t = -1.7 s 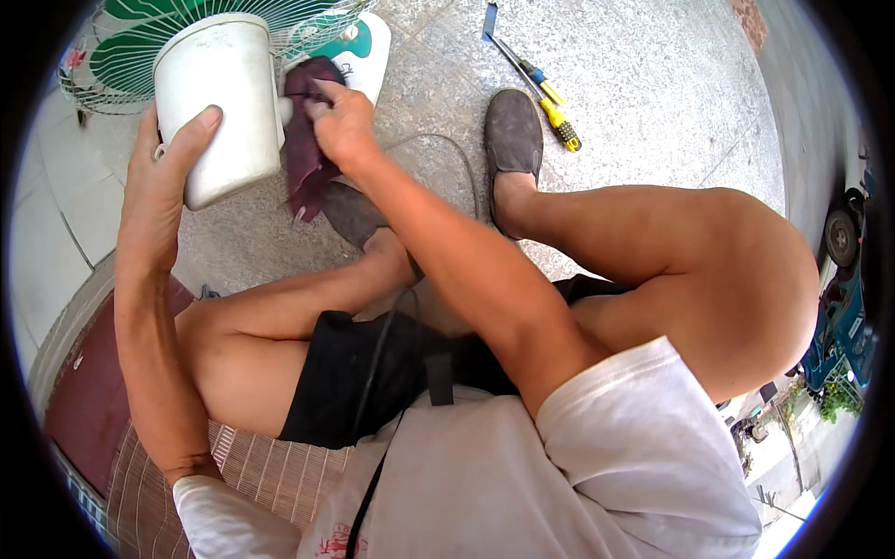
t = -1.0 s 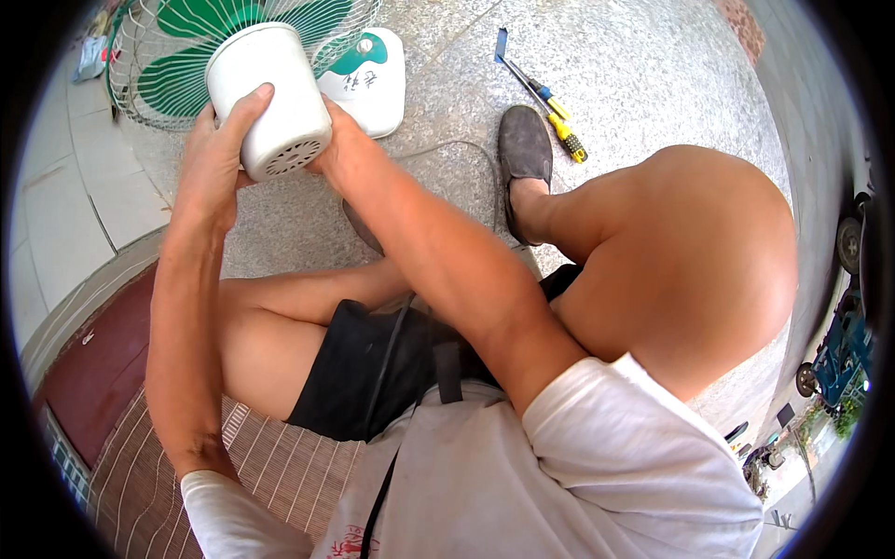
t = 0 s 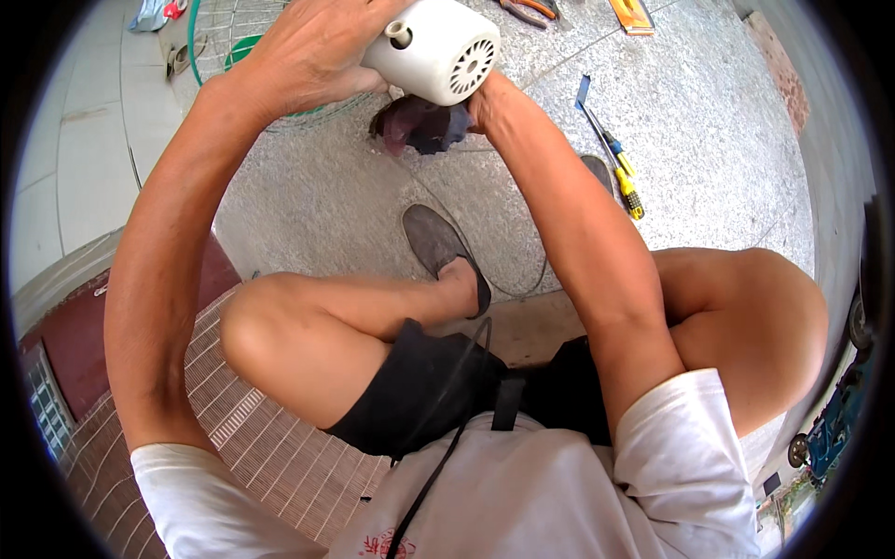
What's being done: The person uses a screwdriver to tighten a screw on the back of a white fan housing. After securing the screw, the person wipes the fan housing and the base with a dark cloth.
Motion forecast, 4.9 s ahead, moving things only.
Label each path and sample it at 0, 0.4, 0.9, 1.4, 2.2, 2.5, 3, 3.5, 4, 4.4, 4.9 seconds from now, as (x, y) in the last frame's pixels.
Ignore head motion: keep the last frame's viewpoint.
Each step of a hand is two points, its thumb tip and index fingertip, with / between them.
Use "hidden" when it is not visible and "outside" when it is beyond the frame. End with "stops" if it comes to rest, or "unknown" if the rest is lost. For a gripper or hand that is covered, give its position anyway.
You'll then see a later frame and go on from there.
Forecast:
white desk fan with green blades: (399, 56) (352, 52) (346, 60) (347, 69) (345, 79) (362, 69) (369, 60) (360, 66) (351, 52) stops
dark maroon cloth: (420, 126) (448, 76) outside (477, 126) (452, 108) (450, 109) (475, 103) (449, 84) (454, 72) (435, 71) (465, 76)
left hand: (380, 68)/outside (354, 54)/outside (363, 43)/outside (346, 37)/outside (296, 107)/(262, 74) (236, 65)/(211, 51) (193, 54)/(197, 42) (219, 56)/(185, 68) (229, 49)/(195, 56) stops
right hand: (395, 59)/(378, 68) (469, 26)/(459, 31) outside (475, 138)/(495, 134) (415, 136)/(405, 118) (406, 124)/(402, 105) (477, 108)/(477, 86) (462, 72)/(465, 57) (446, 63)/(459, 44) (424, 82)/(441, 31) (446, 97)/(457, 55)

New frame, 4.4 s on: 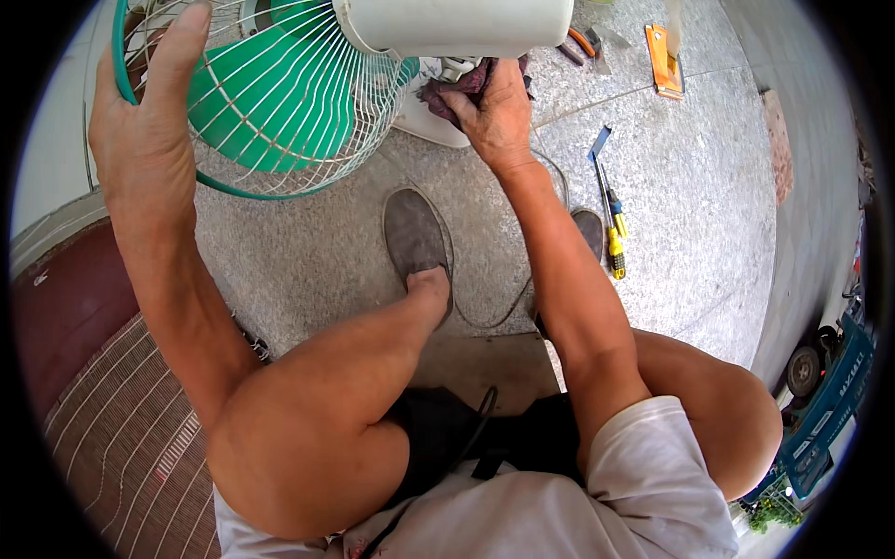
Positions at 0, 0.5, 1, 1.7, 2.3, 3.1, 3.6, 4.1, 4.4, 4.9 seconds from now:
white desk fan with green blades: (366, 42) (372, 43) (371, 44) (380, 34) (386, 40) (403, 4) (397, 8) (401, 18) (402, 18) (394, 16)
dark maroon cloth: (461, 87) (486, 96) (464, 87) (445, 145) (481, 132) (419, 183) (452, 102) (460, 100) (456, 103) (468, 119)
left hand: (203, 8)/(165, 12) (203, 9)/(160, 13) outside outside outside (416, 181)/(400, 141) (457, 123)/(419, 88) (459, 113)/(450, 75) (452, 113)/(454, 78) (451, 109)/(439, 100)
right hand: (444, 96)/(484, 41) (458, 114)/(483, 69) (441, 97)/(469, 48) (450, 158)/(461, 144) (495, 102)/(500, 105) (413, 164)/(418, 159) outside (466, 14)/outside (462, 14)/outside (456, 16)/outside

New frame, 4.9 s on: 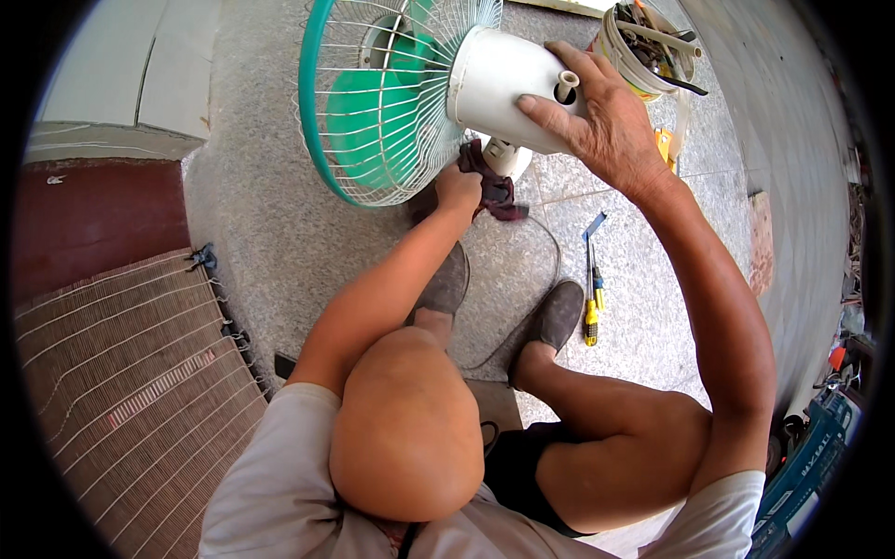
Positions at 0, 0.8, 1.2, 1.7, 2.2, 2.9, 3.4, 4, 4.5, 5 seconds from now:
white desk fan with green blades: (466, 87) (525, 83) (507, 69) (508, 64) (488, 63) (454, 95) (444, 101) (445, 103) (446, 99) (440, 94)
dark maroon cloth: (489, 184) (493, 88) (483, 98) (491, 103) (474, 105) (451, 183) (420, 177) (460, 170) (490, 194) (495, 210)
left hand: (479, 172)/(469, 162) (468, 113)/(472, 24) (472, 131)/(472, 88) (471, 127)/(473, 55) (460, 141)/(454, 102) (452, 186)/(436, 159) (468, 190)/(458, 159) (478, 176)/(465, 160) (498, 209)/(489, 190) (499, 219)/(489, 205)
right hand: (521, 110)/(553, 50) (515, 107)/(548, 47) (510, 102)/(544, 45) (514, 102)/(549, 45) (505, 102)/(541, 45) (528, 92)/(552, 57) (523, 94)/(553, 65) (523, 94)/(556, 61) (524, 93)/(551, 59) (521, 86)/(552, 57)

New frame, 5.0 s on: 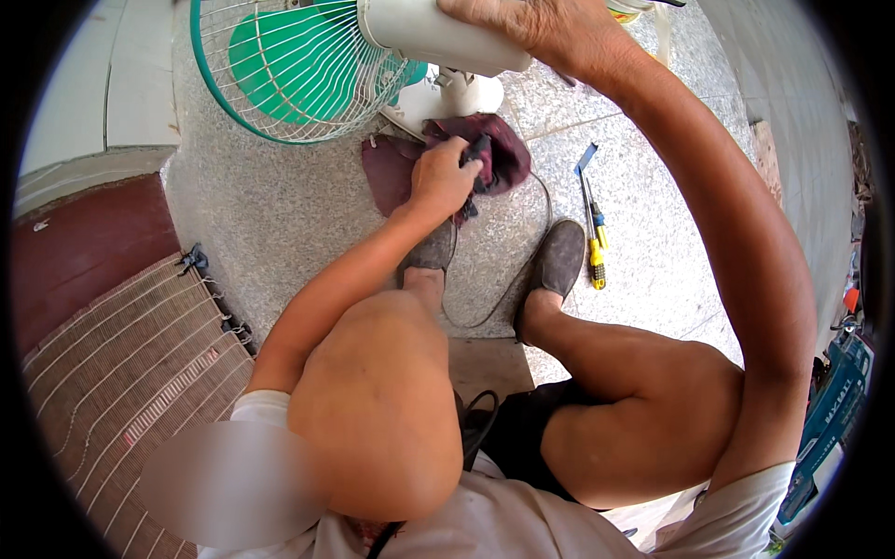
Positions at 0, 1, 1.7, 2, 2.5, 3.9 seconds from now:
white desk fan with green blades: (378, 36) (383, 43) (385, 31) (378, 27) (355, 11) hidden
dark maroon cloth: (473, 154) (468, 178) (530, 195) (532, 204) (602, 233) hidden
left hand: (478, 162)/(466, 149) (480, 174)/(468, 161) (520, 163)/(539, 173) (461, 138)/(439, 117) (456, 101)/(436, 84) unknown
right hand: (450, 0)/outside outside (522, 226)/(530, 164) (573, 205)/(571, 189) (647, 244)/(642, 228) unknown

